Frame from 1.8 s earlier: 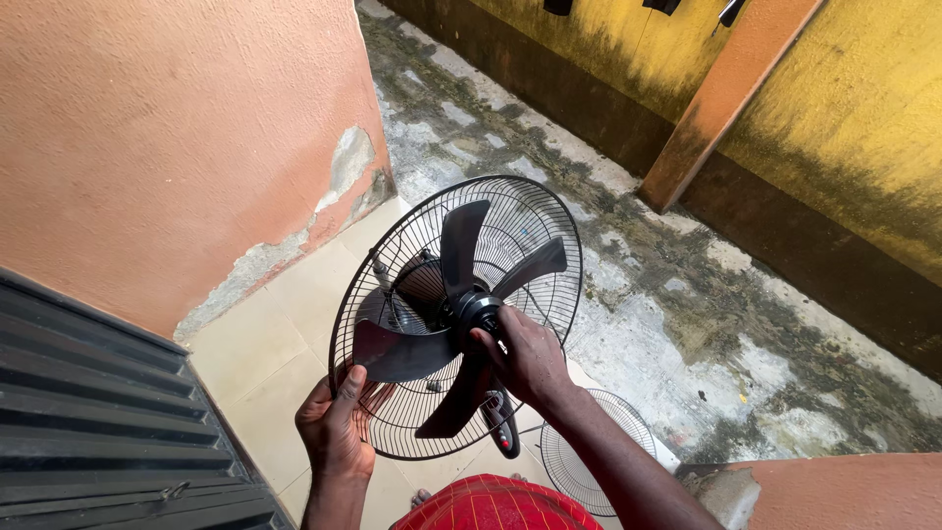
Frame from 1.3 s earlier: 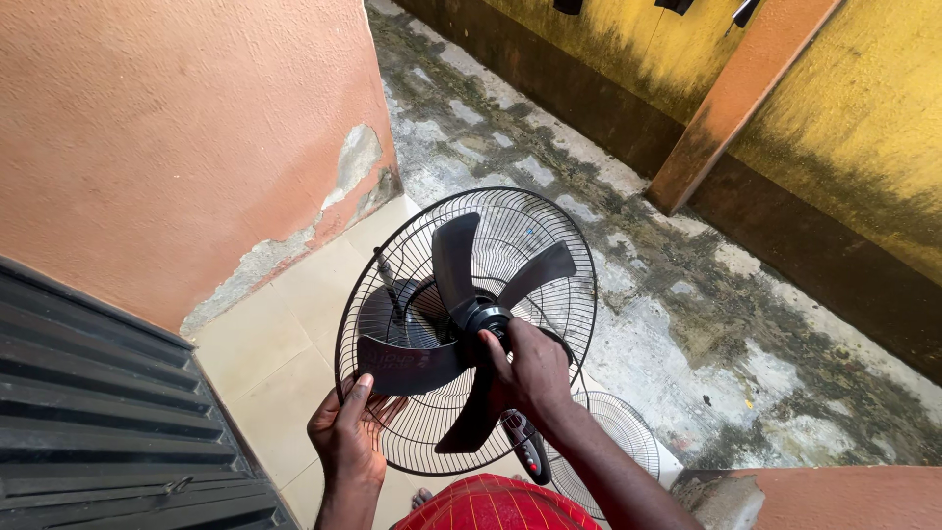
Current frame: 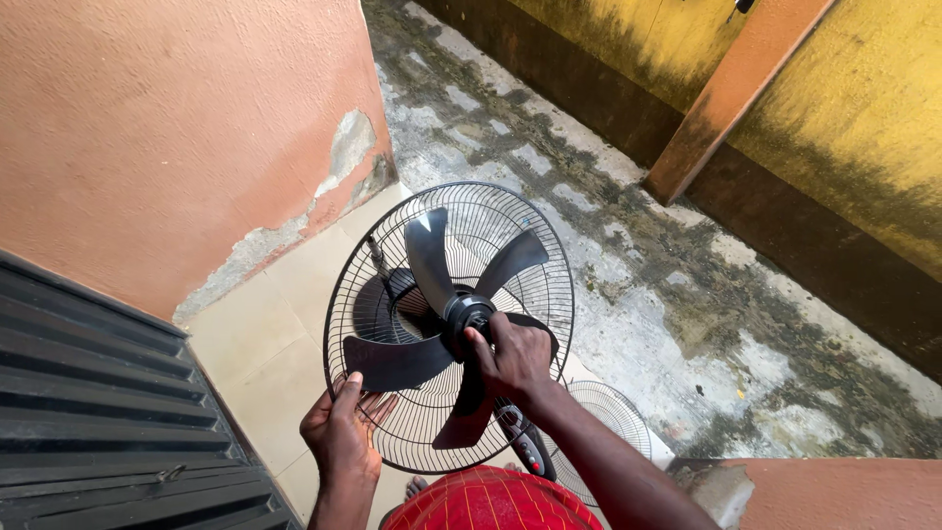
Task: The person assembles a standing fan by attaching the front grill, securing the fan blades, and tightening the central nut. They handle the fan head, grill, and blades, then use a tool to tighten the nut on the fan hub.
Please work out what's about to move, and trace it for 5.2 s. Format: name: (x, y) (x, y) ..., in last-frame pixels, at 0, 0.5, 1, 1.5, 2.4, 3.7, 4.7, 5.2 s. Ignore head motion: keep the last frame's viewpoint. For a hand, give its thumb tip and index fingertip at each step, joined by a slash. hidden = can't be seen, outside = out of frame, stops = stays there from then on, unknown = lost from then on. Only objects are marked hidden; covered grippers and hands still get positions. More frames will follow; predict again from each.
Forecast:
black fan head with blades, rear grill and cord: (455, 319) (457, 328) (460, 324) (462, 321) (467, 338) (458, 337) (454, 344) (454, 346)
small black blade cap nut: (478, 322) (479, 333) (481, 326) (488, 322) (489, 341) (477, 340) (471, 347) (470, 349)
left hand: (357, 379)/(362, 382) (355, 386)/(358, 386) (359, 390)/(363, 379) (380, 389)/(366, 371) (374, 408)/(367, 385) (364, 411)/(356, 389) (364, 423)/(358, 397) (365, 425)/(359, 400)
right hand: (472, 332)/(495, 337) (471, 348)/(498, 327) (472, 334)/(502, 331) (477, 331)/(506, 333) (484, 366)/(505, 338) (485, 361)/(490, 332) (481, 370)/(477, 338) (477, 368)/(476, 338)

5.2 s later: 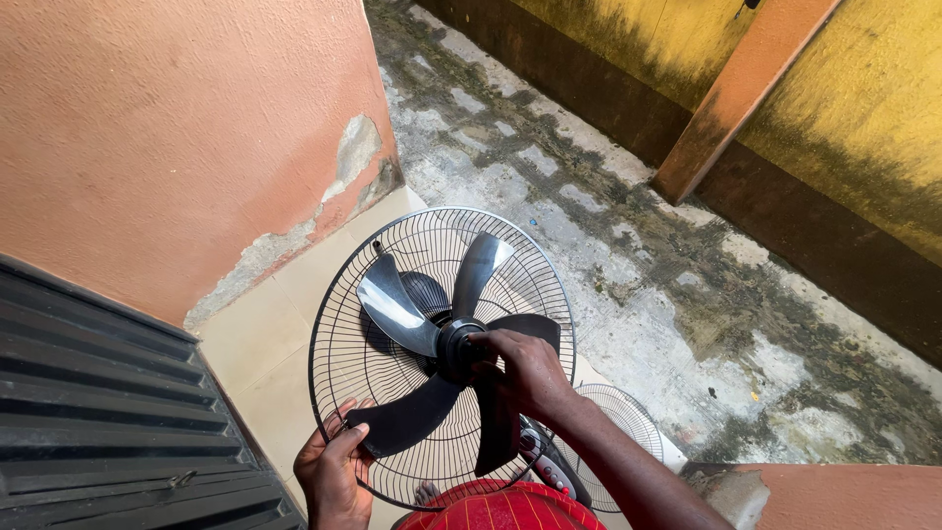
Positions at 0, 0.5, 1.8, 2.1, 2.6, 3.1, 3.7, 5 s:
right hand: (473, 370)/(472, 340) (465, 356)/(476, 332) (465, 351)/(481, 347) (465, 371)/(470, 343) (469, 360)/(482, 346) (472, 371)/(479, 345) stops

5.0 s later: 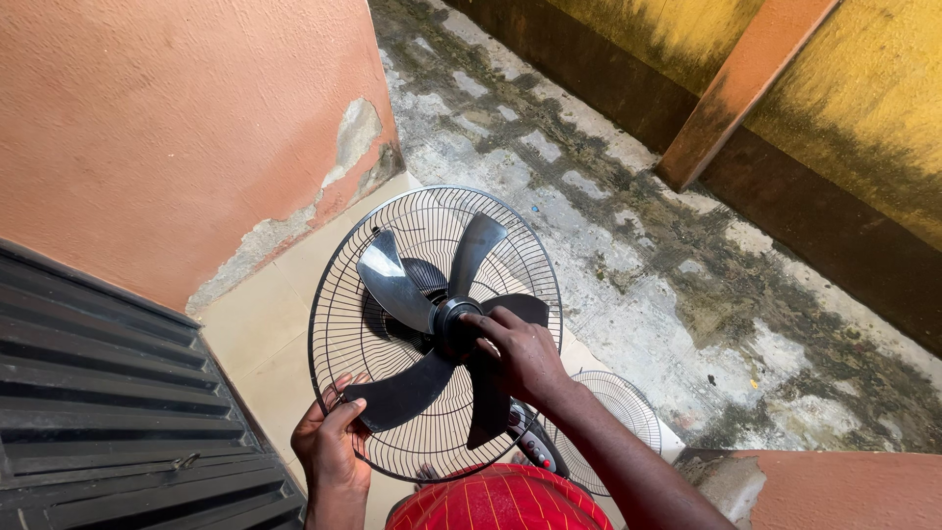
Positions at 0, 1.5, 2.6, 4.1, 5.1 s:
black fan head with blades, rear grill and cord: (446, 325) (447, 331) (439, 334) (391, 403) (427, 425)
small black blade cap nut: (464, 327) (467, 331) (595, 340) (635, 461) (621, 405)
left hand: (356, 404)/(349, 380) (358, 406)/(351, 383) (356, 418)/(344, 390) (545, 475)/(549, 480) (446, 461)/(440, 462)
right hand: (474, 349)/(470, 315) (466, 347)/(487, 334) (609, 344)/(596, 336) (632, 461)/(638, 464) (611, 407)/(612, 416)

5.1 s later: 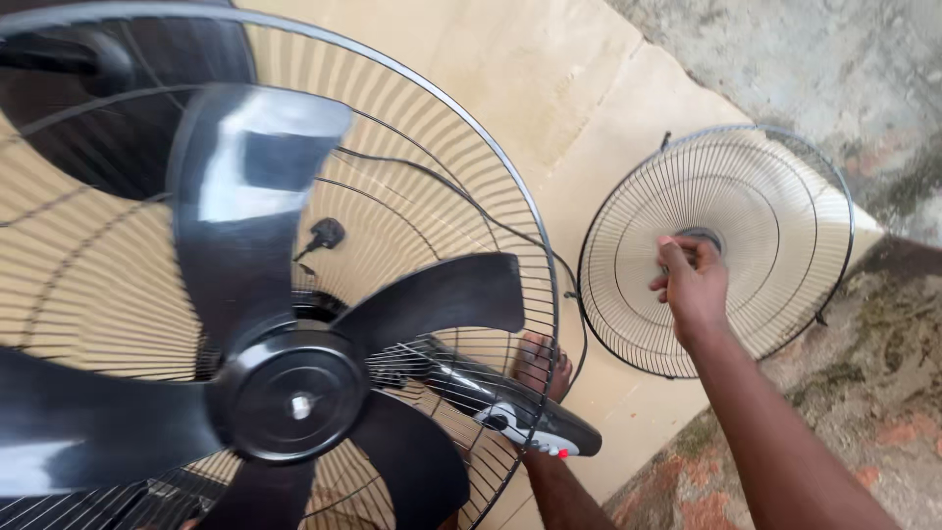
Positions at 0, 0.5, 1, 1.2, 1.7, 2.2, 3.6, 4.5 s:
black fan head with blades, rear grill and cord: (280, 361) (304, 351) (330, 232) (311, 177) (310, 125) (297, 124) (323, 196) (327, 205)
small black blade cap nut: (671, 313) (631, 325) stops
left hand: (326, 419)/(324, 412) outside/(163, 506) (180, 384)/(194, 332) (115, 295)/(183, 253) (159, 155)/(164, 158) (285, 137)/(267, 112) (338, 225)/(332, 215) (357, 242)/(319, 217)
right hand: (664, 240)/(667, 244) (513, 231)/(485, 207) (533, 141)/(539, 128) (526, 88)/(536, 87) (489, 39)/(513, 67) (404, 159)/(444, 169) (366, 181)/(395, 175) (335, 237)/(341, 226)

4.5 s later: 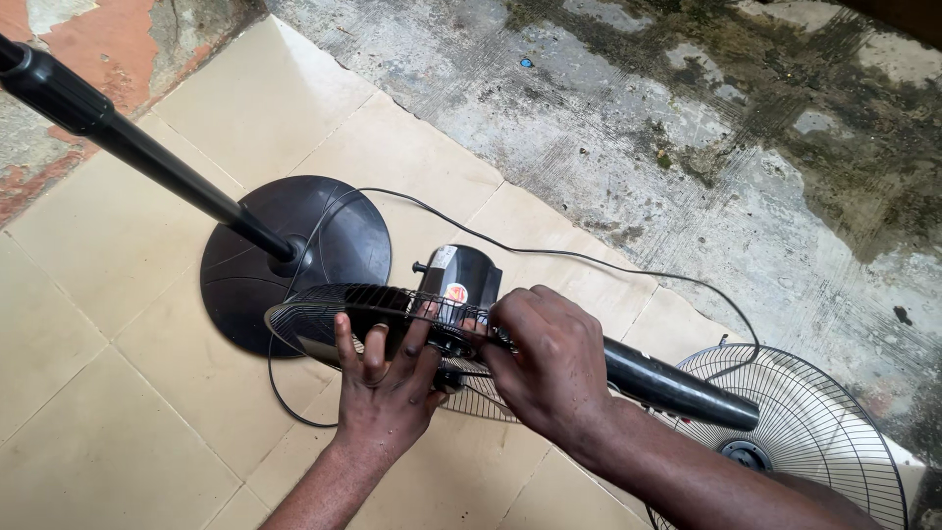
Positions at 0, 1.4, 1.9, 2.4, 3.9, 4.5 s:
black fan head with blades, rear grill and cord: (453, 336) (454, 365) (449, 359) (471, 310) (454, 283) (449, 287)
left hand: (442, 387)/(425, 355) (484, 465)/(464, 403) (472, 438)/(447, 369) (422, 317)/(410, 292) (362, 283)/(341, 269) (372, 265)/(322, 246)
right hand: (484, 344)/(500, 331) (472, 353)/(477, 344) (474, 327)/(487, 323) (503, 260)/(510, 266) (441, 389)/(446, 386) (533, 271)/(545, 280)

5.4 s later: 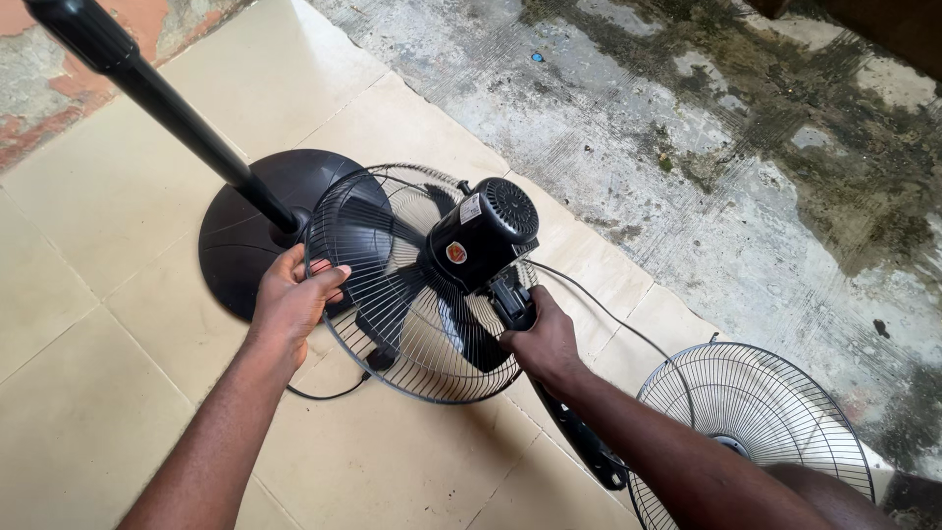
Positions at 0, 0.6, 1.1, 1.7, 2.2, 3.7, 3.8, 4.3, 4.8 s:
black fan head with blades, rear grill and cord: (449, 272) (447, 264) (448, 275) (454, 295) stops
left hand: (347, 272)/(313, 247) (363, 312)/(337, 290) (372, 360)/(347, 333) (389, 391)/(372, 360) (416, 400)/(400, 366) (465, 356)/(456, 357) stops
right hand: (503, 341)/(520, 308) (487, 329)/(505, 300) (477, 342)/(496, 314) (472, 361)/(496, 331) (473, 372)/(495, 341) (476, 344)/(484, 341) (478, 346)/(485, 337) (476, 323)/(496, 353) (474, 336)/(485, 351)

